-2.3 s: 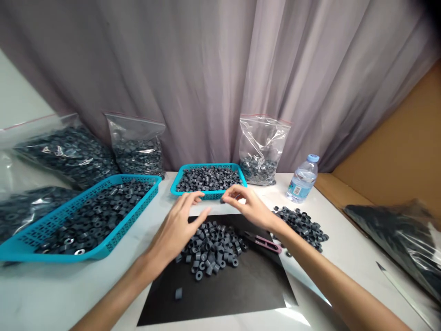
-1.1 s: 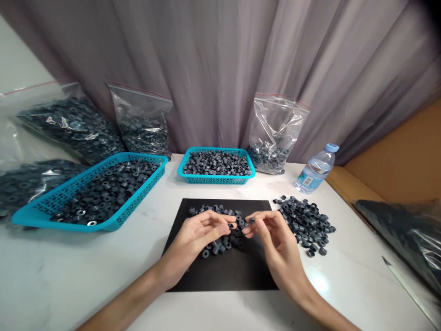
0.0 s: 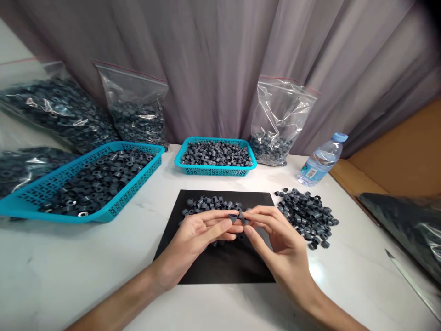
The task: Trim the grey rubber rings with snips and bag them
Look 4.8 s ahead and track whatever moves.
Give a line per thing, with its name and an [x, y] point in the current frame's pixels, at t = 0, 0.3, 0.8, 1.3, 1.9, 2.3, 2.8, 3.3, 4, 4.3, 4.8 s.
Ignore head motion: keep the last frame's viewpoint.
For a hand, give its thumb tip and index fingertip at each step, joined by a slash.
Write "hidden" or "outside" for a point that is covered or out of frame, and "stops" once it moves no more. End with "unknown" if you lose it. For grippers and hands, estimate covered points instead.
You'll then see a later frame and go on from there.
grey rubber ring: [239, 216] [242, 216] [242, 222] [228, 227] [301, 93] hidden hidden hidden hidden hidden hidden
small bunch of grey rubber rings: hidden hidden hidden hidden hidden hidden [195, 203] [211, 201] [214, 199] [219, 201] [215, 208]
left hand: [235, 219]/[240, 212] [235, 220]/[241, 211] [238, 225]/[244, 213] [228, 225]/[228, 216] [193, 194]/[194, 197] [191, 199]/[192, 206] [196, 191]/[199, 199] [213, 204]/[220, 195] [205, 194]/[203, 201] [211, 201]/[215, 197] [215, 212]/[220, 202]
right hand: [250, 230]/[244, 219] [248, 229]/[249, 219] [248, 231]/[244, 221] [239, 237]/[226, 217] [292, 95]/[284, 99] unknown

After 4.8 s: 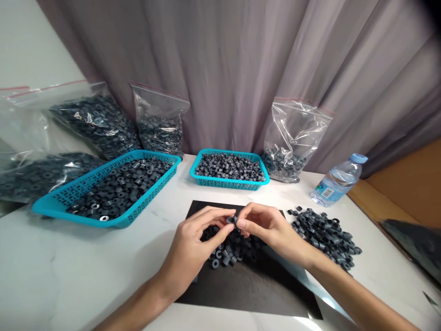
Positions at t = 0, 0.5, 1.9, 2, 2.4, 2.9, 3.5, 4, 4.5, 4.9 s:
small bunch of grey rubber rings: [232, 221] [235, 224] [234, 233] [235, 231] [236, 229] [229, 239] [234, 227] hidden hidden hidden
left hand: [232, 225]/[236, 215] [235, 228]/[239, 217] [232, 219]/[245, 218] [233, 221]/[245, 220] [232, 222]/[246, 223] [230, 220]/[247, 221] [220, 206]/[244, 207] [215, 200]/[223, 195] [188, 293]/[192, 274] [224, 242]/[225, 242]
right hand: [238, 224]/[240, 227] [240, 222]/[238, 227] [247, 230]/[235, 208] [247, 231]/[234, 209] [245, 233]/[235, 213] [250, 221]/[239, 218] [238, 228]/[224, 227] [259, 170]/[246, 171] [287, 106]/[291, 105] [302, 106]/[299, 111]

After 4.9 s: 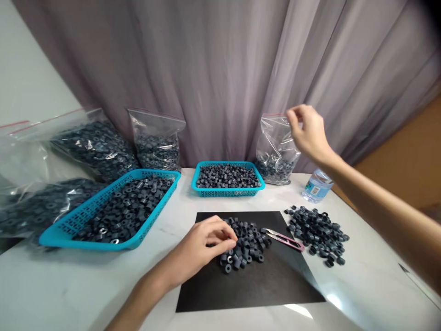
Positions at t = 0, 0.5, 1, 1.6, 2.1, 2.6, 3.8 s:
grey rubber ring: hidden [251, 240] [261, 242] [265, 243] [265, 244] [268, 249] [259, 256]
grey rubber ring: hidden hidden hidden [277, 251] [279, 255] [274, 252] [271, 259]
left hand: [237, 245]/[238, 246] [259, 243]/[257, 236] [266, 244]/[266, 237] [263, 244]/[263, 236] [262, 243]/[266, 238] [263, 242]/[255, 243] [262, 259]/[268, 252]
right hand: [286, 122]/[284, 126] [278, 251]/[269, 234] [280, 255]/[272, 255] [282, 256]/[276, 246] [285, 260]/[280, 252] [287, 264]/[277, 256] [278, 263]/[272, 260]

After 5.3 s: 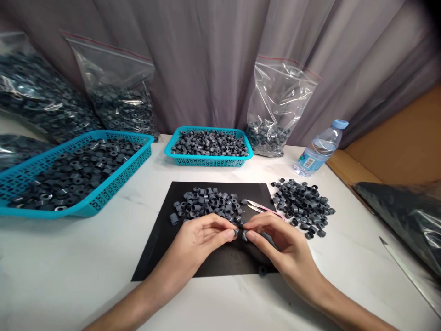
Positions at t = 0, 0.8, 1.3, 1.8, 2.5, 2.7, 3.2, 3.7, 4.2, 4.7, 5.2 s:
grey rubber ring: [235, 234] [240, 239] [227, 228] [226, 224] [229, 227] [228, 225] [262, 101] hidden hidden hidden hidden
grey rubber ring: [245, 235] [243, 239] [229, 229] [229, 224] [231, 227] [230, 225] hidden hidden hidden hidden hidden
grey rubber ring: [263, 270] [263, 270] [263, 264] [252, 233] [250, 225] [256, 222] [255, 212] [252, 218] [248, 225] [243, 234] [235, 228]
left hand: [237, 231]/[237, 232] [242, 241]/[240, 239] [225, 234]/[226, 224] [230, 230]/[236, 222] [228, 227]/[237, 219] [226, 222]/[234, 217] [259, 106]/[265, 106] [286, 71]/[282, 67] [295, 126]/[293, 120] [244, 242]/[250, 230] [232, 235]/[244, 221]
right hand: [251, 234]/[246, 231] [246, 237]/[247, 233] [261, 272]/[265, 268] [256, 236]/[259, 239] [256, 225]/[256, 227] [258, 221]/[259, 221] [254, 217]/[251, 203] [245, 218]/[243, 198] [257, 208]/[254, 206] [248, 234]/[242, 233] [260, 211]/[258, 203]

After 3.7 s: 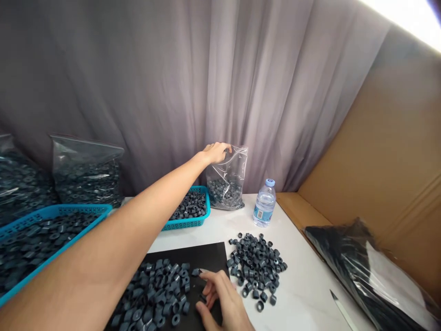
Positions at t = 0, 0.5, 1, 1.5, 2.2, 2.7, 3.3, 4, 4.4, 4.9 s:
pink-handled snips: [205, 290] [205, 290] [205, 290] [216, 291] [211, 300] [189, 323] outside outside outside outside
grey rubber ring: [197, 312] [188, 325] outside outside outside [167, 326] outside outside [167, 330] outside
left hand: [233, 154]/[231, 150] [221, 212]/[225, 204] outside outside/[181, 321] outside/[173, 329] [169, 330]/[177, 312] outside/[173, 324] outside outside/[182, 316] [169, 330]/[173, 325]
right hand: [204, 305]/[199, 278] [203, 296]/[205, 291] outside [218, 293]/[218, 280] [223, 300]/[218, 302] outside/[194, 311] outside/[191, 310] outside/[188, 318] outside/[189, 313] outside/[190, 312]

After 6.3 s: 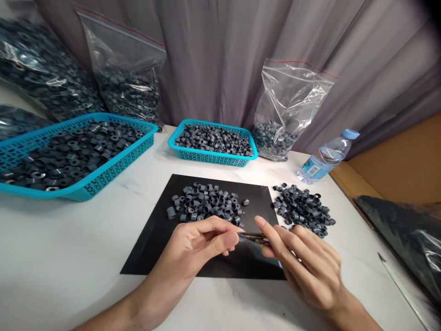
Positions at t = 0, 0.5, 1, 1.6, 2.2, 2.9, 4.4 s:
left hand: [238, 232]/[242, 242] [237, 236]/[238, 251] [238, 233]/[239, 248] [237, 238]/[242, 248] [239, 238]/[243, 250] [238, 234]/[243, 246] [241, 239]/[238, 257]

